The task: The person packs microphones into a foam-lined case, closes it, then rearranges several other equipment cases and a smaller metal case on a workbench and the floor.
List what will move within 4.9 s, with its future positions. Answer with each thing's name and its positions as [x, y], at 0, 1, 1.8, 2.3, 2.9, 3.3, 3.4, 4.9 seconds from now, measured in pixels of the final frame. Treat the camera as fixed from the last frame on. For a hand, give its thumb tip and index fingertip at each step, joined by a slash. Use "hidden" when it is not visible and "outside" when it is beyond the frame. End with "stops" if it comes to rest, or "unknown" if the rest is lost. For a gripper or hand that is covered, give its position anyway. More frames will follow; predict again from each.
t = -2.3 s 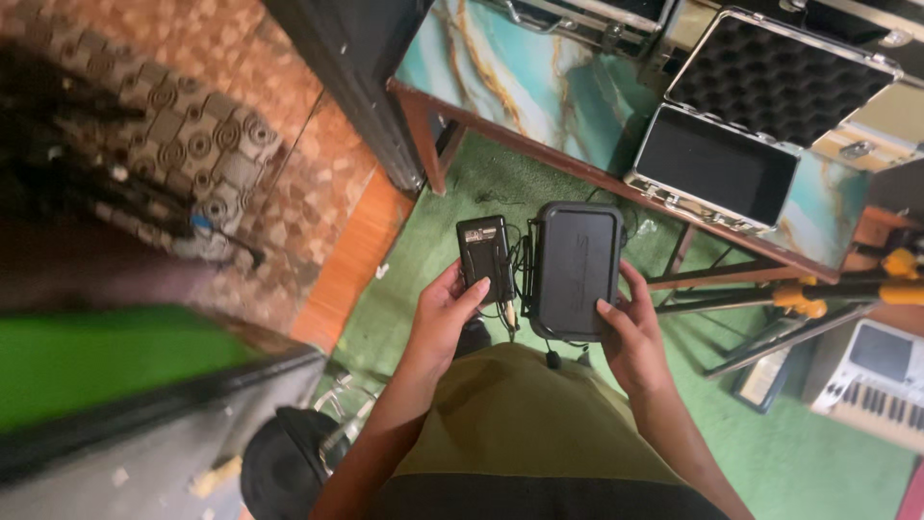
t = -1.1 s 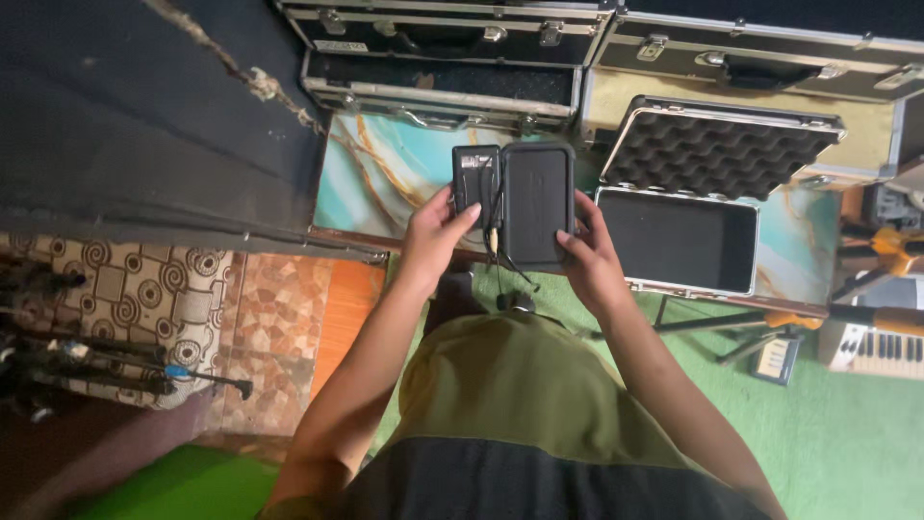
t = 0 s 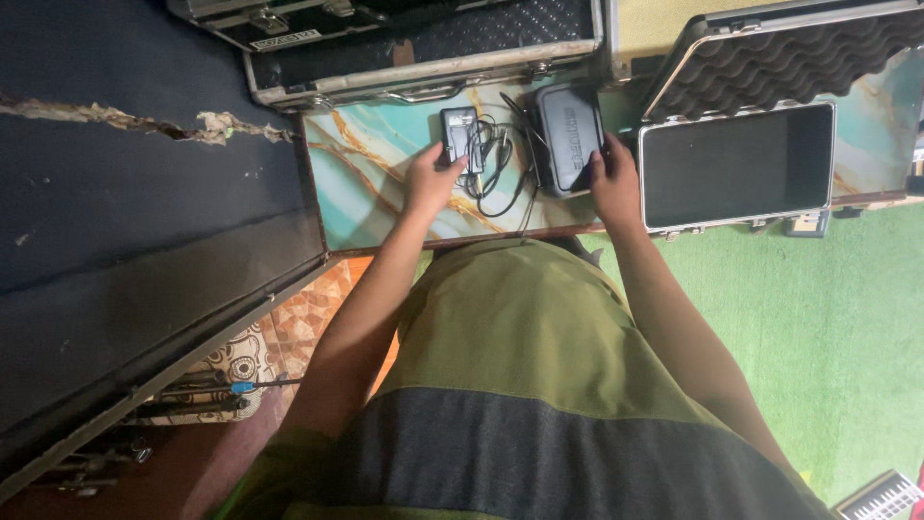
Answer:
black power adapter with cable: [461, 139] [481, 154] [481, 154] [481, 154] hidden hidden hidden hidden
black wireless microphone receiver: [569, 137] [614, 174] [614, 174] [614, 174] hidden hidden hidden hidden
left hand: [466, 157]/[447, 143] [594, 245]/[586, 187] [724, 318]/[740, 228] [764, 327]/[788, 276] outside outside outside outside
right hand: [595, 154]/[606, 132] [765, 240]/[791, 188] outside [862, 493]/[910, 478] outside outside outside outside

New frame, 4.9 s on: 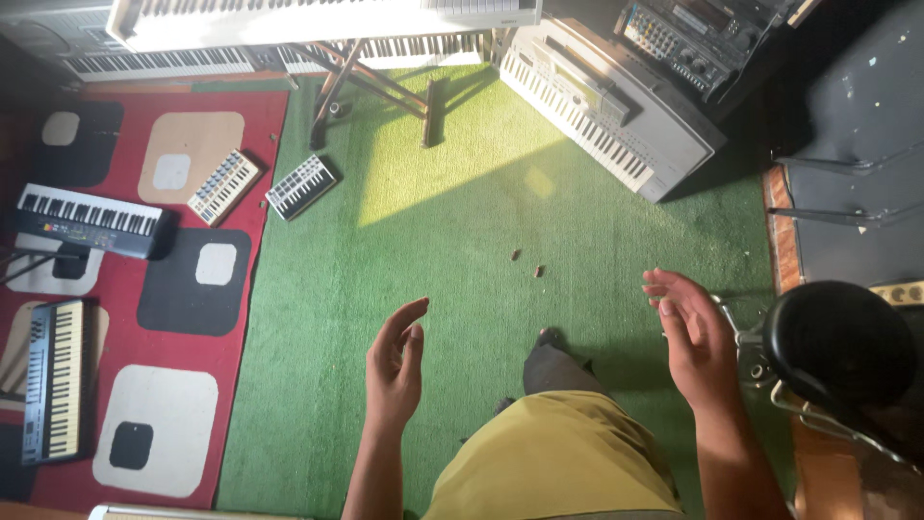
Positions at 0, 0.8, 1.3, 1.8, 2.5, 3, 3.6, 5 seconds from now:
small battery: [515, 256] [515, 256] [515, 256] [515, 256] [515, 256] [515, 256] [513, 254] [514, 230]
small battery: [539, 270] [539, 270] [539, 270] [539, 270] [539, 270] [539, 270] [540, 270] [585, 246]
left hand: [416, 330]/[420, 307] [445, 155]/[452, 143] [459, 59]/[473, 59] [515, 80]/[522, 73] [516, 181]/[516, 174] [504, 237]/[502, 233] [517, 253]/[511, 246] [505, 226]/[509, 226]
right hand: [663, 304]/[656, 277] [667, 137]/[670, 108] [615, 121]/[635, 108] [614, 147]/[635, 135] [595, 212]/[606, 203] [557, 267]/[564, 266] [536, 274]/[545, 276] [585, 253]/[587, 245]

